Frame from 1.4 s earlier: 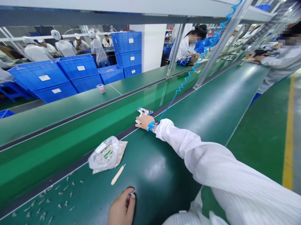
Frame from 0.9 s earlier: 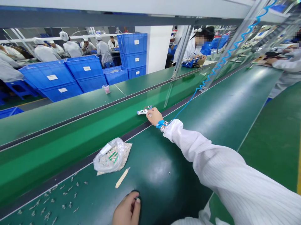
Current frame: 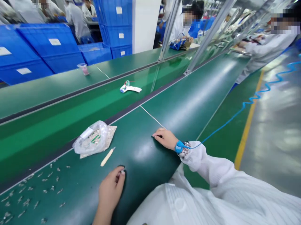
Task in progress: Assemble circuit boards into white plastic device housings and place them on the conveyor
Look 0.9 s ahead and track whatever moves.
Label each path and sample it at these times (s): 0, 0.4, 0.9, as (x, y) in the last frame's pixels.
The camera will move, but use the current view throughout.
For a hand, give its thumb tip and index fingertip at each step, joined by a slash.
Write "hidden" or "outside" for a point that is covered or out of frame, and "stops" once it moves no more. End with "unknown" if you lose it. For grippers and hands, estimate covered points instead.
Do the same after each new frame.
right hand: (155, 136)/(152, 137) (151, 147)/(150, 147) (150, 145)/(150, 148)

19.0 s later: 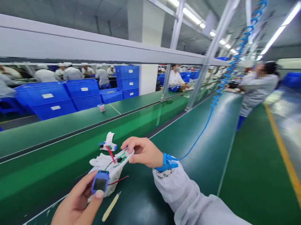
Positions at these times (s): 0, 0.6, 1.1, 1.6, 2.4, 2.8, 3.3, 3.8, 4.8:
white housing with wired blue display board: (111, 170) (103, 179) (106, 184) (104, 188) (101, 195) (93, 190) hidden hidden (72, 197)
white housing with circuit board: (109, 144) (109, 144) (109, 144) (109, 144) (109, 144) (109, 144) (138, 126) (142, 132) hidden
left hand: (99, 186)/(95, 172) (82, 182)/(86, 180) (72, 181)/(88, 172) (68, 217)/(82, 187) (99, 193)/(93, 196) (93, 193)/(86, 202) unknown
right hand: (126, 162)/(131, 154) (116, 154)/(118, 155) (119, 156)/(118, 157) (116, 156)/(115, 159) (94, 190)/(98, 191) (95, 179)/(102, 181) (134, 131)/(135, 126) (141, 137)/(143, 134) (102, 211)/(99, 224)

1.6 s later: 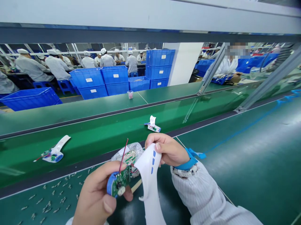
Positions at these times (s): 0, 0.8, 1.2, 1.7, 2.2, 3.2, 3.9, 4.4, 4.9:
white housing with wired blue display board: (141, 175) (133, 178) (127, 170) hidden hidden (111, 171) (109, 174) (112, 191) (116, 179)
white housing with circuit board: (153, 125) (153, 125) (153, 125) (167, 118) (170, 125) hidden hidden (170, 142) (170, 142)
left hand: (112, 192)/(120, 165) (131, 174)/(125, 175) (127, 173)/(120, 178) unknown
right hand: (154, 145)/(149, 148) (128, 171)/(132, 173) (130, 162)/(135, 165) (162, 122)/(164, 117) (169, 130)/(171, 127) (134, 193)/(131, 204) unknown

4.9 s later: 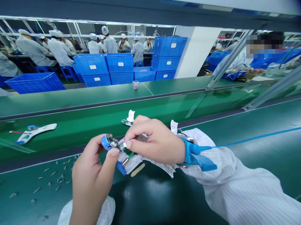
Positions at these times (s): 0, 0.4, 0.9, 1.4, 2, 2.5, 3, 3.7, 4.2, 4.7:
white housing with wired blue display board: (126, 157) (123, 169) (127, 159) (125, 156) (127, 155) (132, 162) (127, 163) (170, 102) (190, 98) (190, 98)
white housing with circuit board: (129, 119) (129, 119) (129, 119) (129, 119) (129, 119) (129, 119) (129, 119) (129, 119) (180, 106) (167, 109)
left hand: (116, 144)/(110, 139) (114, 163)/(107, 141) (127, 161)/(127, 143) (121, 159)/(124, 141) (126, 162)/(128, 138) (137, 167)/(130, 141) (134, 162)/(130, 151) (140, 161)/(133, 139) unknown
right hand: (128, 141)/(128, 150) (131, 143)/(132, 156) (128, 141)/(130, 150) (135, 149)/(138, 165) (138, 150)/(137, 164) (138, 158)/(147, 172) (137, 157)/(147, 168) (171, 95)/(172, 96) (174, 111)/(176, 110) (165, 122)/(166, 115)

